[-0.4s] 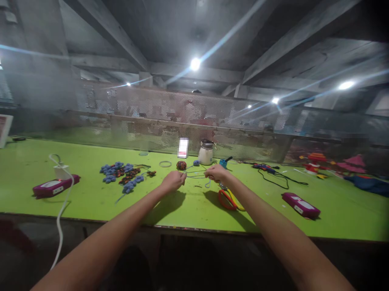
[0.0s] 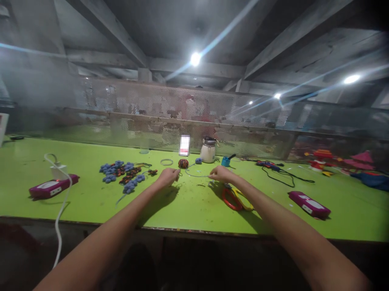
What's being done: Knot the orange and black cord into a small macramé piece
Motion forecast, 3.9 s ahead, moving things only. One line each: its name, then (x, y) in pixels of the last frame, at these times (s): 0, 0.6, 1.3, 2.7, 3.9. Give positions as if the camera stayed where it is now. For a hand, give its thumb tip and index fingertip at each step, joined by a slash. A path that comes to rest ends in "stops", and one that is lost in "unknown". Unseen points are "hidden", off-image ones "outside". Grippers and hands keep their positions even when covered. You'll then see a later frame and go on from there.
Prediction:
small orange and black macramé piece: hidden (185, 174) (187, 171) hidden (224, 161)
ball of orange and black cord: (183, 163) (183, 163) (183, 163) hidden (163, 170)
thin light blue cord: (198, 175) (222, 173) stops
right hand: (207, 168)/(205, 168) (181, 174)/(180, 172) (189, 174)/(186, 176) unknown

